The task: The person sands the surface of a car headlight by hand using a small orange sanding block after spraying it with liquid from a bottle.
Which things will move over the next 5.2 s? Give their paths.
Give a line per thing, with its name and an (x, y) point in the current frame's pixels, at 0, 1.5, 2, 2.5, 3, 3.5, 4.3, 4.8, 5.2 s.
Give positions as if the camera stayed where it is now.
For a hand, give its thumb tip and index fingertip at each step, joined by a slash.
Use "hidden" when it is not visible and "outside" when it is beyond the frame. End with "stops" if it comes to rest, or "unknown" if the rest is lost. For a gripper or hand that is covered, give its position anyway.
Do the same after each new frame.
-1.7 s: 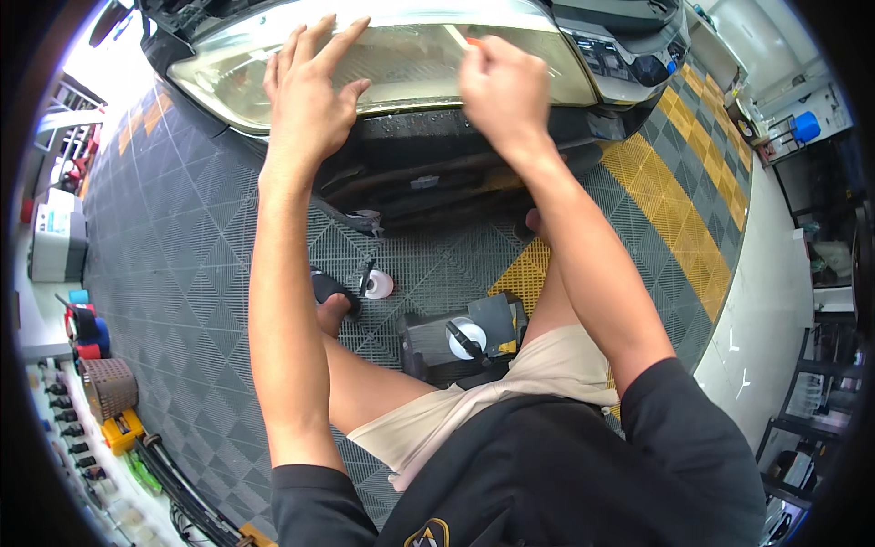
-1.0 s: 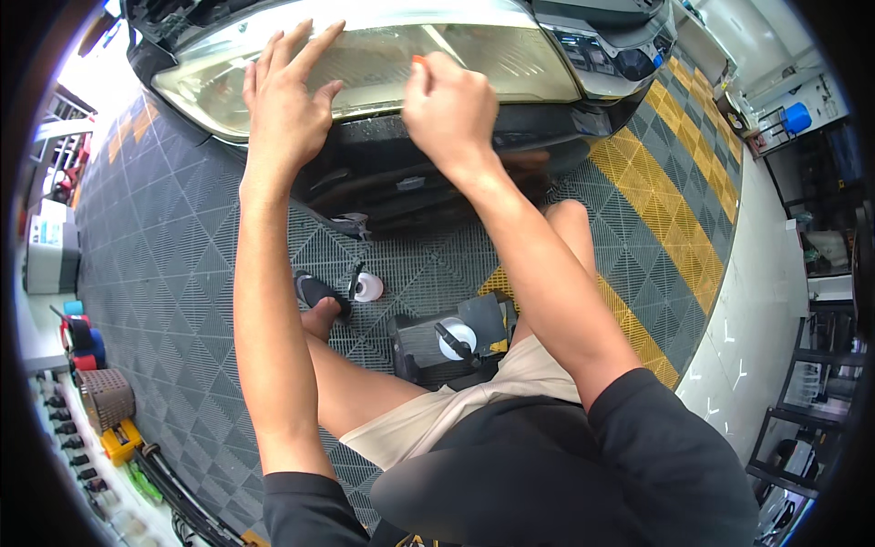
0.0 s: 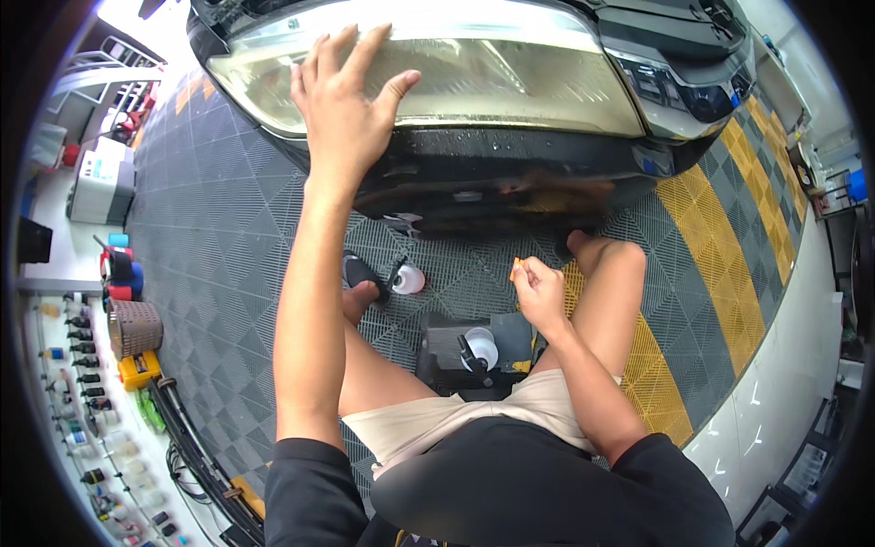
translucent spray bottle with black trigger and pinkish liquid: (407, 279) (406, 278) (370, 264) (466, 258) (468, 255) (469, 261) (419, 259) (407, 293) (422, 311)
left hand: (417, 76)/(386, 26) (406, 280)/(388, 269) (357, 249)/(327, 234) (478, 172)/(474, 152) (476, 166)/(475, 153) (482, 165)/(477, 148) (387, 182)/(382, 154) (384, 246)/(368, 226) (414, 277)/(402, 281)
right hand: (516, 265)/(521, 279) (517, 284)/(526, 292) (504, 277)/(514, 284) (515, 272)/(524, 283) (515, 272)/(523, 282) (515, 273)/(523, 281) (513, 275)/(522, 284) (518, 277)/(529, 286) (510, 280)/(521, 289)

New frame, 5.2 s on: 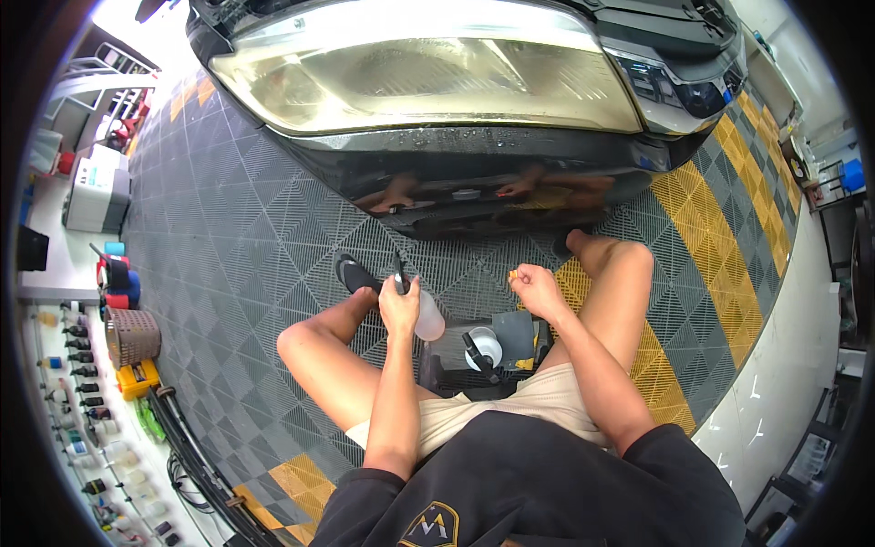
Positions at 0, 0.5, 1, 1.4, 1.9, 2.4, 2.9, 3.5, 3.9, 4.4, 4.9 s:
small orange sanding block: (513, 275) (513, 277) (511, 274) (509, 271) (511, 267) (514, 265) (511, 267) (512, 266) (513, 266) (514, 263) (514, 77)
translucent spray bottle with black trigger and pinkish liquid: (425, 312) (422, 286) (425, 300) stops
left hand: (416, 278)/(404, 283) (424, 286)/(414, 280) (419, 301)/(413, 294) (464, 155)/(445, 142) (419, 73)/(373, 17) (498, 70)/(483, 8) (463, 65)/(463, 13) (445, 75)/(446, 18) (442, 75)/(435, 15) (432, 77)/(418, 20) (427, 75)/(414, 23)
right hand: (512, 278)/(523, 287) (512, 279)/(522, 287) (510, 277)/(521, 284) (511, 274)/(520, 281) (513, 272)/(523, 281) (514, 270)/(523, 279) (511, 272)/(522, 281) (512, 270)/(523, 280) (513, 270)/(524, 281) (519, 267)/(523, 273) (512, 92)/(518, 105)

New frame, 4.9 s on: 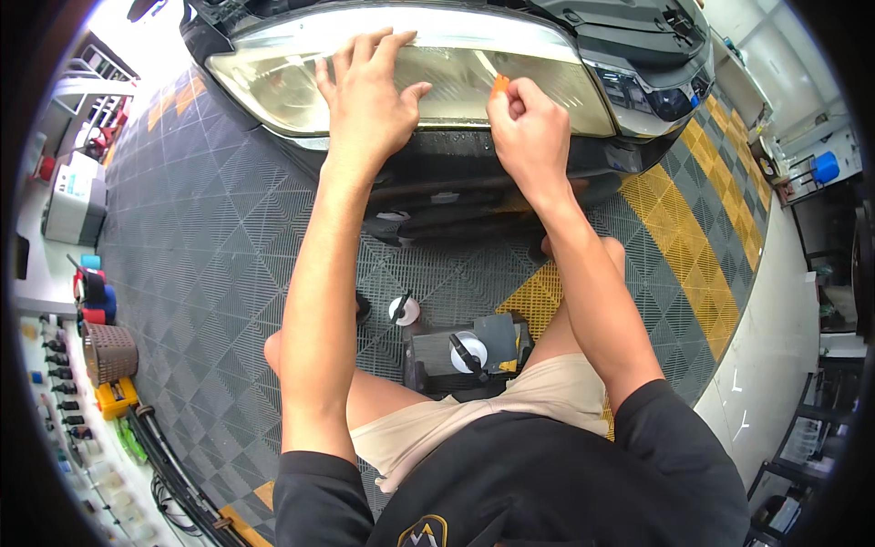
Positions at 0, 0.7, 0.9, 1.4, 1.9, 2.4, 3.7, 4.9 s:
small orange sanding block: (500, 85) (496, 90) (464, 81) (482, 79) (476, 92) (496, 182) (511, 112) (521, 163)
left hand: (420, 81)/(411, 32) (421, 82)/(413, 32) (421, 82)/(414, 30) (412, 88)/(411, 33) (394, 94)/(406, 35) (421, 105)/(409, 35) (428, 93)/(402, 29) (416, 92)/(399, 31)
right hand: (498, 98)/(503, 111) (486, 91)/(490, 107) (466, 85)/(468, 100) (478, 84)/(478, 98) (464, 94)/(463, 108) (497, 182)/(499, 191) (509, 118)/(513, 136) (521, 165)/(521, 180)

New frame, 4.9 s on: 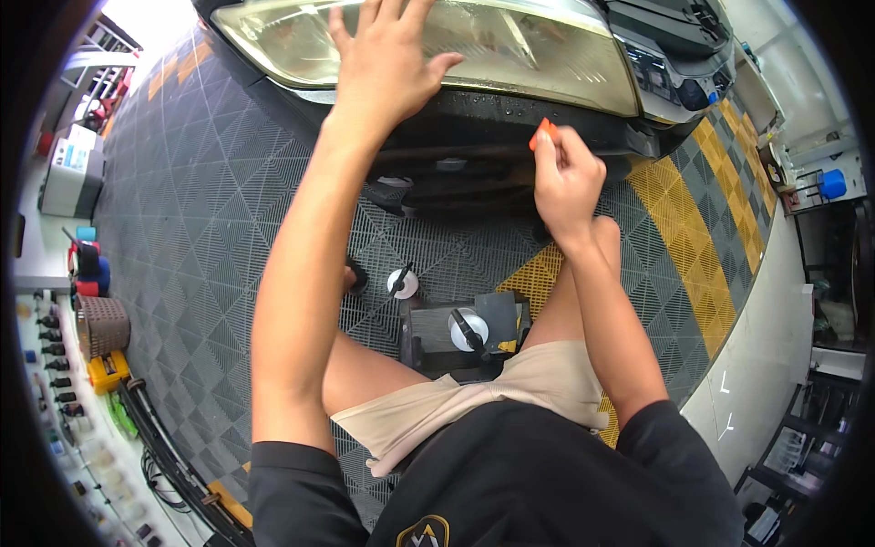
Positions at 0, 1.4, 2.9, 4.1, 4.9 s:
small orange sanding block: (543, 133) (502, 223) (495, 230) (501, 53) (491, 54)
left hand: (437, 49)/outside (452, 51)/outside (457, 47)/outside (465, 57)/outside unknown
right hand: (543, 134)/(542, 150) (503, 224)/(505, 237) (498, 230)/(499, 243) (517, 65)/(517, 55) (523, 62)/(504, 50)

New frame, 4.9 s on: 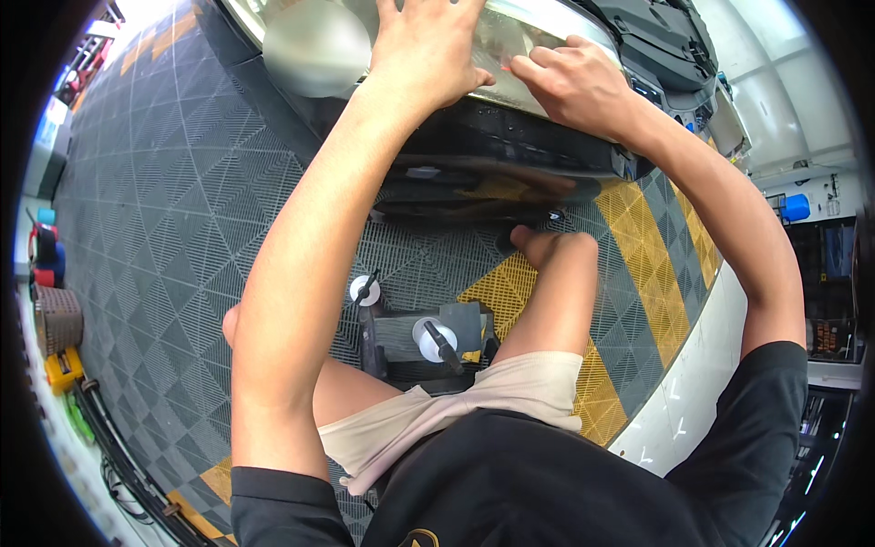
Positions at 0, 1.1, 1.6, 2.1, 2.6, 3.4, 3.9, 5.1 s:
small orange sanding block: (506, 67) (510, 67) (509, 74) (512, 79) (516, 84) (562, 101) (549, 63) (524, 69)
right hand: (536, 80)/(521, 66) (535, 80)/(523, 68) (531, 80)/(523, 69) (535, 84)/(523, 74) (534, 91)/(529, 81) (566, 112)/(572, 105) (548, 62)/(549, 54) (545, 83)/(535, 67)

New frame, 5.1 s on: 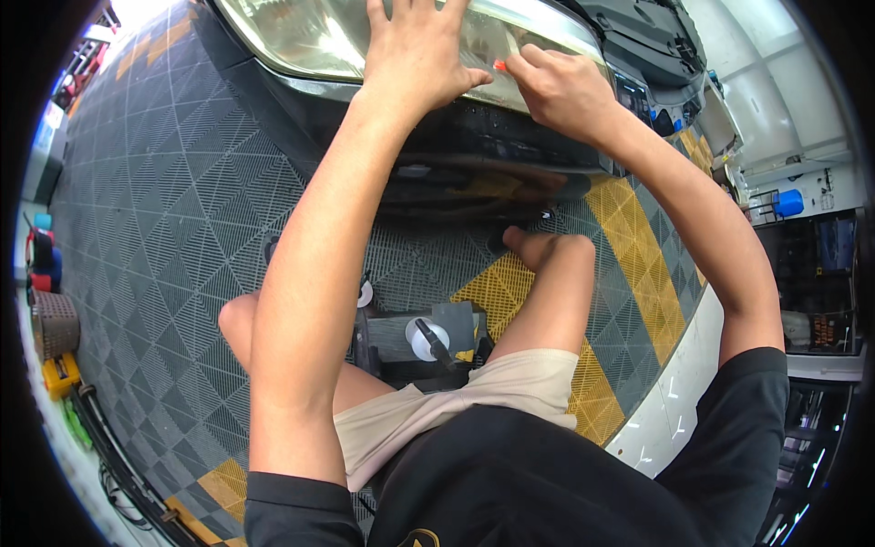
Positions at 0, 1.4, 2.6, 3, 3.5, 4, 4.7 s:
small orange sanding block: (500, 66) hidden hidden (476, 59) (478, 63) (477, 57) (507, 216)
left hand: (472, 67)/outside (450, 66)/outside (434, 65)/outside stops
right hand: (522, 78)/(511, 63) (506, 86)/(496, 74) (502, 82)/(491, 71) (501, 72)/(494, 61) (502, 79)/(487, 64) (496, 70)/(491, 58) (500, 214)/(507, 232)

